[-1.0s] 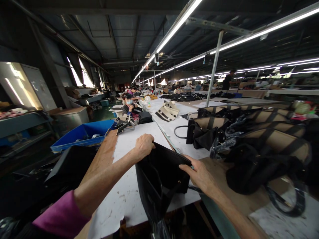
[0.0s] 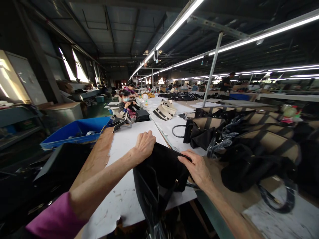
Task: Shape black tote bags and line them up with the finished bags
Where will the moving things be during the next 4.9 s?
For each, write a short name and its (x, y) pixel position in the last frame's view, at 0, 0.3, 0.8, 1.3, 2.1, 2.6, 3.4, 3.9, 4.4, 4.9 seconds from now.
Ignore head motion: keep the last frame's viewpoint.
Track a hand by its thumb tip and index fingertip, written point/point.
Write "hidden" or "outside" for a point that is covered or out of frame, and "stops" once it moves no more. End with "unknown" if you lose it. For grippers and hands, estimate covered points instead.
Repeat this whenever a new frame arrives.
black tote bag with plastic-wrapped handles: (159, 179) (159, 178) (156, 178) (155, 179) (157, 179) (166, 178) (163, 188) (161, 189) (163, 188) (164, 187)
left hand: (152, 143)/(151, 145) (153, 145)/(151, 146) (152, 146)/(153, 147) (151, 147)/(153, 147) (153, 145)/(153, 148) (171, 149)/(170, 152) (155, 152)/(154, 140) (153, 149)/(155, 144) (154, 149)/(156, 150) (150, 149)/(154, 147)
right hand: (181, 157)/(179, 158) (181, 157)/(179, 158) (179, 151)/(176, 149) (163, 146)/(165, 149) (177, 151)/(180, 157) (194, 179)/(194, 186) (168, 153)/(171, 153) (160, 148)/(158, 147) (163, 147)/(159, 146) (162, 145)/(159, 147)

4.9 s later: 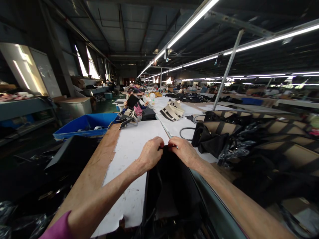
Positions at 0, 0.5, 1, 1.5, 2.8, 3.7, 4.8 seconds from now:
black tote bag with plastic-wrapped handles: (172, 195) (173, 195) (173, 194) (171, 194) (166, 181) (163, 191) (160, 194)
left hand: (159, 150)/(163, 149) (163, 149)/(165, 152) (161, 148)/(163, 150) (159, 147)/(165, 140) (141, 177)/(142, 159) (141, 175)/(145, 163) (147, 170)/(149, 168)
right hand: (172, 148)/(169, 149) (172, 148)/(168, 150) (172, 149)/(169, 145) (169, 147)/(167, 146) (184, 151)/(187, 155) (162, 166)/(159, 164) (170, 174)/(169, 179)

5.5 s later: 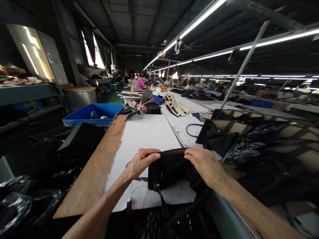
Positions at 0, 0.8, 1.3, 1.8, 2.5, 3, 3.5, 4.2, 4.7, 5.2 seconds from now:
black tote bag with plastic-wrapped handles: (177, 179) (180, 179) (180, 179) (181, 180) (182, 179) (182, 178) (177, 187) (169, 194) (177, 194) (176, 194)
left hand: (160, 155)/(163, 156) (161, 157)/(163, 157) (161, 157)/(163, 159) (167, 151)/(163, 155) (188, 152)/(189, 151) (187, 153)/(189, 154) (176, 157)/(181, 160) (166, 157)/(168, 162) (170, 161)/(176, 163) (171, 160)/(177, 162)
right hand: (186, 154)/(187, 160) (189, 150)/(184, 151) (187, 149)/(185, 152) (188, 149)/(186, 152) (195, 148)/(190, 150) (210, 175)/(212, 166) (210, 155)/(209, 161) (189, 160)/(187, 155) (195, 156)/(191, 155) (193, 155)/(192, 157)

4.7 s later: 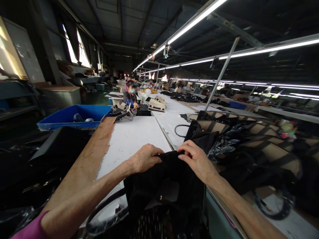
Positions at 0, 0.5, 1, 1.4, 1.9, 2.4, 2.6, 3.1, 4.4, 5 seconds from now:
left hand: (159, 161)/(164, 163) (160, 160)/(165, 162) (159, 159)/(161, 161) (162, 159)/(163, 162) (166, 157)/(161, 159) (169, 151)/(167, 155) (169, 151)/(168, 156) (171, 152)/(173, 156) (175, 157)/(172, 156) (173, 151)/(171, 157)
right hand: (181, 155)/(178, 154) (180, 154)/(179, 156) (182, 155)/(181, 160) (181, 151)/(182, 155) (182, 150)/(182, 154) (185, 156)/(182, 144) (186, 155)/(182, 150) (181, 155)/(182, 153) (178, 151)/(177, 154) (178, 152)/(176, 156)

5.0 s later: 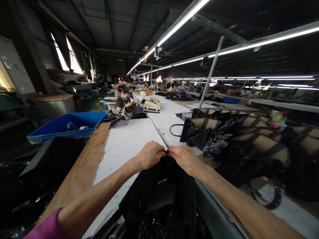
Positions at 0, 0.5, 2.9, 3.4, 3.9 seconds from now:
black tote bag with plastic-wrapped handles: (159, 197) (158, 192) (177, 163) (158, 175) (165, 176)
left hand: (164, 153)/(163, 158) (141, 166)/(136, 174) (141, 167)/(146, 160) (128, 152)/(132, 152) (137, 149)/(141, 150)
right hand: (169, 153)/(168, 157) (168, 151)/(172, 157) (206, 158)/(208, 165) (170, 197)/(170, 208) (198, 189)/(203, 168)

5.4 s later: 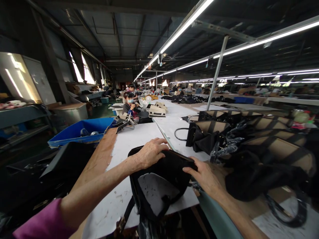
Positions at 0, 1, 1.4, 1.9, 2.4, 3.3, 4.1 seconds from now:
black tote bag with plastic-wrapped handles: (160, 181) (156, 183) (154, 181) (154, 180) (157, 178) (154, 178) (154, 177)
left hand: (164, 156)/(169, 153) (165, 162)/(165, 156) (153, 160)/(153, 159) (151, 154)/(150, 154) (152, 152)/(151, 152) (151, 154)/(153, 144) (151, 152)/(155, 147)
right hand: (186, 167)/(186, 163) (184, 166)/(183, 164) (185, 162)/(185, 162) (184, 162)/(184, 164) (185, 162)/(185, 159) (183, 159)/(183, 156) (183, 157)/(182, 156)

